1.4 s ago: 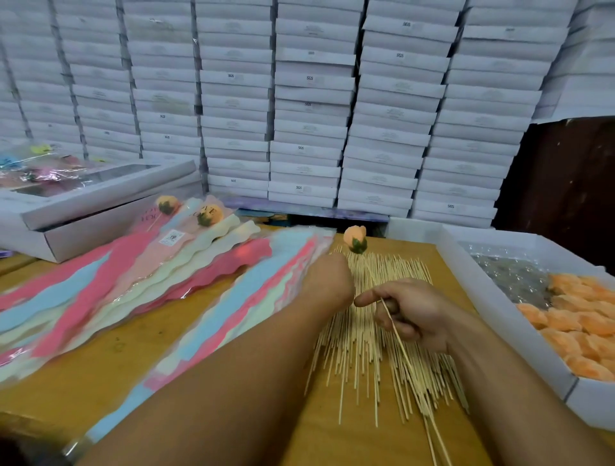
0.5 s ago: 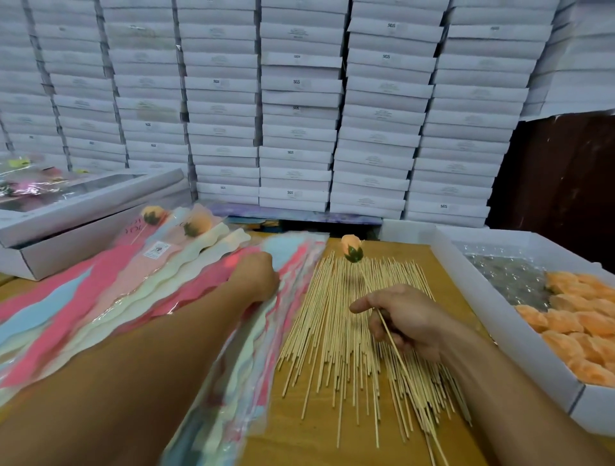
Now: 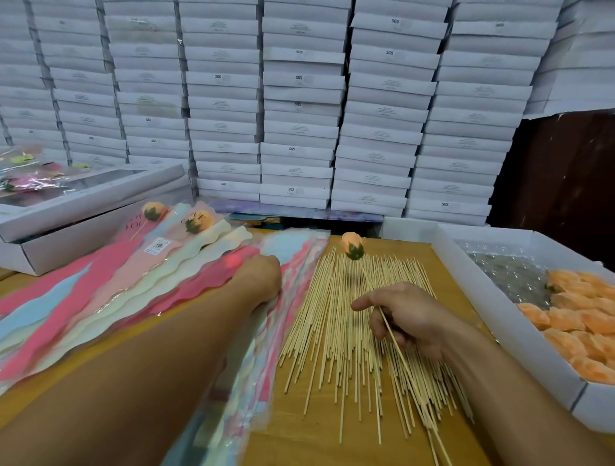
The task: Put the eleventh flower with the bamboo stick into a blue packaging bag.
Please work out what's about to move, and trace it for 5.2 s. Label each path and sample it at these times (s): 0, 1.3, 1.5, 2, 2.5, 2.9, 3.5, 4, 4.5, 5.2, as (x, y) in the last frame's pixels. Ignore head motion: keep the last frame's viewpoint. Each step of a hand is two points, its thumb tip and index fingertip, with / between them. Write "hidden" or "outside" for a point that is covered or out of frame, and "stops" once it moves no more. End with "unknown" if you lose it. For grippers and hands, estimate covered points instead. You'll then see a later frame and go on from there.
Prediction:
orange flower on bamboo stick: (354, 249) (363, 236) (360, 240) (356, 224) (347, 239) (328, 241) (339, 215) (348, 225) (356, 222) (366, 212)
blue LOVE YOU packaging bag: (282, 250) (330, 393) (328, 390) (327, 395) (336, 411) (312, 416) (298, 419) (286, 412) (301, 421) (290, 425)
left hand: (267, 283)/(268, 277) (337, 332)/(357, 325) (338, 347)/(365, 335) (326, 370)/(364, 349) (325, 285)/(332, 296) (325, 305)/(330, 311) (334, 322)/(336, 325) (333, 338)/(331, 318) (335, 320)/(342, 315) (333, 311)/(335, 316)
right hand: (370, 295)/(353, 307) (365, 282)/(356, 299) (363, 282)/(352, 299) (369, 274)/(353, 287) (358, 294)/(345, 312) (350, 297)/(335, 318) (357, 248)/(343, 257) (341, 240)/(332, 240) (345, 237)/(335, 242) (354, 231)/(343, 235)

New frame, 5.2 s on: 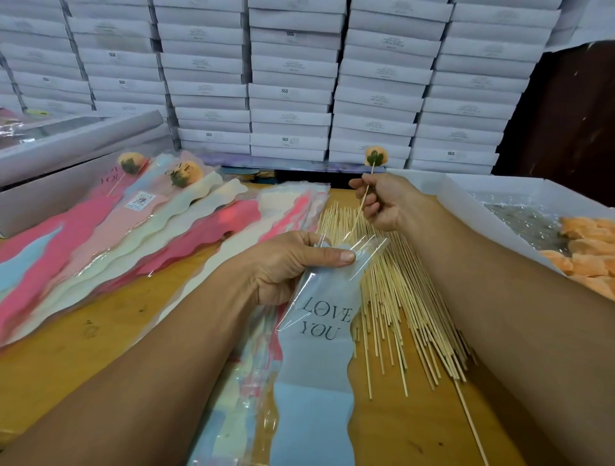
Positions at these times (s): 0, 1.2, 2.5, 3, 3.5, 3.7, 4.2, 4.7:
orange flower on bamboo stick: (376, 158) (344, 135) (393, 143) (384, 136) (395, 128) (402, 129) (401, 127) (410, 121)
blue LOVE YOU packaging bag: (313, 384) (330, 368) (316, 378) (318, 376) (320, 377) stops
left hand: (350, 264)/(352, 270) (344, 246)/(347, 251) (350, 264)/(344, 258) (351, 265)/(347, 259) (353, 262)/(348, 261) stops
right hand: (362, 180)/(350, 185) (333, 180)/(325, 194) (361, 165)/(352, 171) (354, 162)/(346, 169) (362, 157)/(353, 164) (367, 158)/(358, 163) (371, 157)/(363, 163) (381, 153)/(371, 161)

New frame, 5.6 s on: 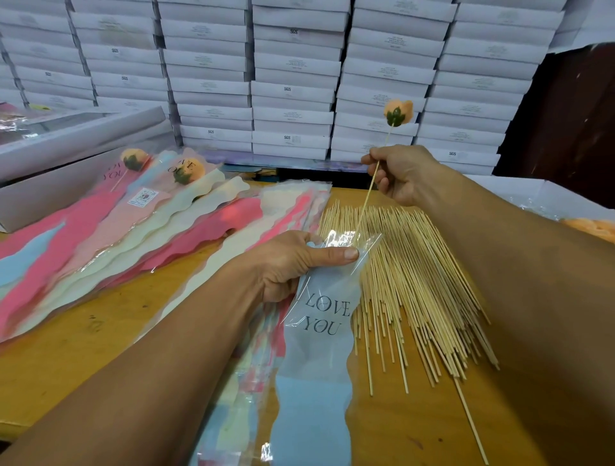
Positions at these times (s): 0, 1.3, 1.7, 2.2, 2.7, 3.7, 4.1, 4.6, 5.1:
orange flower on bamboo stick: (397, 114) (394, 108) (363, 113) (347, 112) (338, 129) (343, 152) (351, 153) (367, 142) (367, 145)
blue LOVE YOU packaging bag: (314, 380) (314, 376) (315, 375) (323, 362) (317, 363) (319, 356) (332, 367) (361, 374) (351, 383)
left hand: (353, 262)/(349, 265) (354, 255)/(345, 254) (355, 254)/(343, 258) (344, 241)/(346, 250) (344, 246)/(341, 251) (335, 236)/(319, 206) (338, 234)/(324, 233) (337, 229)/(340, 229) (343, 244)/(342, 247)
right hand: (371, 154)/(363, 164) (370, 150)/(363, 161) (346, 157)/(340, 168) (326, 166)/(326, 178) (328, 184)/(320, 194) (332, 211)/(331, 219) (336, 203)/(337, 211) (350, 187)/(351, 197) (350, 190)/(351, 199)

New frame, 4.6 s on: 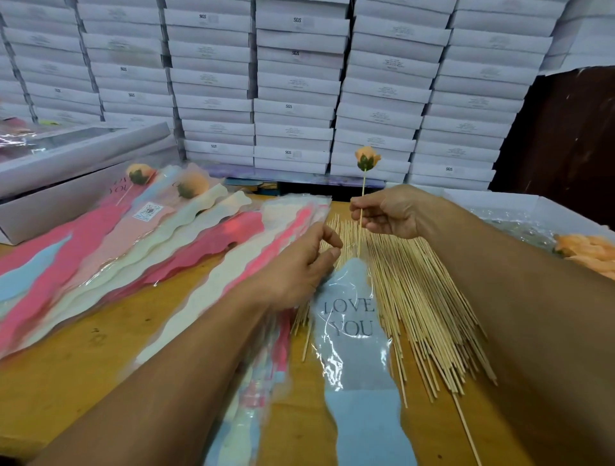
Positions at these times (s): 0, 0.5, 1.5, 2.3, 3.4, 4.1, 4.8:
orange flower on bamboo stick: (366, 160) (366, 163) (388, 163) (367, 157) (384, 159) (382, 186) (381, 207)
blue LOVE YOU packaging bag: (360, 389) (351, 398) (349, 405) (357, 403) (318, 357) stops
left hand: (337, 245)/(340, 244) (342, 259)/(342, 262) (345, 256)/(343, 257) (341, 253)/(341, 258) (351, 291)/(357, 288) (355, 289)/(363, 284) (353, 290)/(366, 289)
right hand: (350, 203)/(351, 212) (349, 206)/(351, 214) (361, 200)/(363, 208) (346, 203)/(346, 211) (347, 222)/(343, 228) (364, 215)/(350, 221) (382, 205)/(369, 214)

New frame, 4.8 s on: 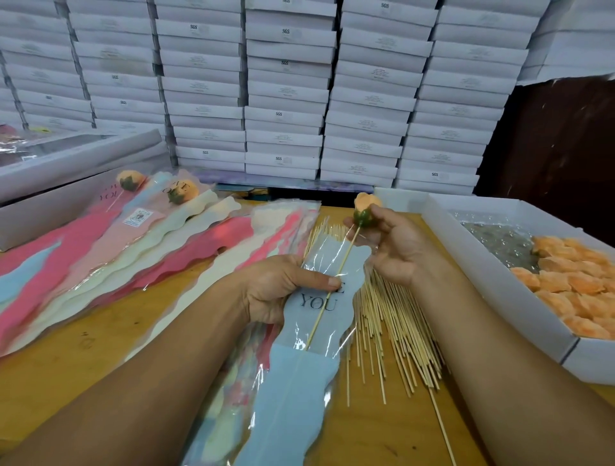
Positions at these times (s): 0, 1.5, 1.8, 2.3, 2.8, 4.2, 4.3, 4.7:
orange flower on bamboo stick: (364, 211) (332, 261) (322, 284) (304, 269) (248, 237) (356, 175) (330, 159) (197, 153)
blue LOVE YOU packaging bag: (304, 357) (309, 370) (289, 382) (294, 354) (296, 335) (278, 257) (255, 241) (108, 225)
left hand: (336, 291)/(348, 290) (332, 248)/(347, 255) (316, 243)/(339, 251) (281, 227)/(306, 239) (224, 215)/(242, 212) (296, 266)/(289, 265) (272, 257)/(265, 263) (129, 244)/(112, 248)
right hand: (365, 209)/(353, 218) (342, 201)/(320, 241) (337, 204)/(322, 265) (315, 230)/(308, 253) (311, 342)/(313, 352) (302, 239)/(303, 264) (305, 232)/(298, 265) (302, 254)/(302, 276)

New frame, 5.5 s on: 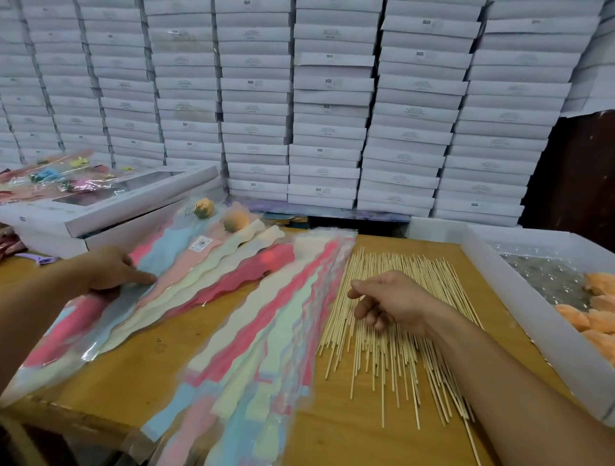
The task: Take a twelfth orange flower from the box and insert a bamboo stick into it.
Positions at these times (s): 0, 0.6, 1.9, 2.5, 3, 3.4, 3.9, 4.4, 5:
blue LOVE YOU packaging bag: (146, 272) (211, 241) stops
orange flower head: (571, 316) (571, 316) (571, 316) (571, 316) (577, 320) (568, 314) (571, 270) (452, 270) (371, 264)
left hand: (154, 280)/(121, 285) (332, 253)/(313, 268) (372, 277)/(366, 284) (375, 277)/(368, 284) (374, 276)/(367, 285) (374, 276)/(366, 285) (375, 276)/(368, 286) (407, 272)/(413, 279) (379, 268)/(372, 273)
right hand: (351, 284)/(349, 299) (358, 282)/(354, 294) (446, 257)/(459, 271) (577, 316)/(537, 298) (555, 318)/(540, 312) (563, 337)/(549, 319) (560, 260)/(572, 278) (443, 260)/(445, 275) (398, 274)/(408, 289)

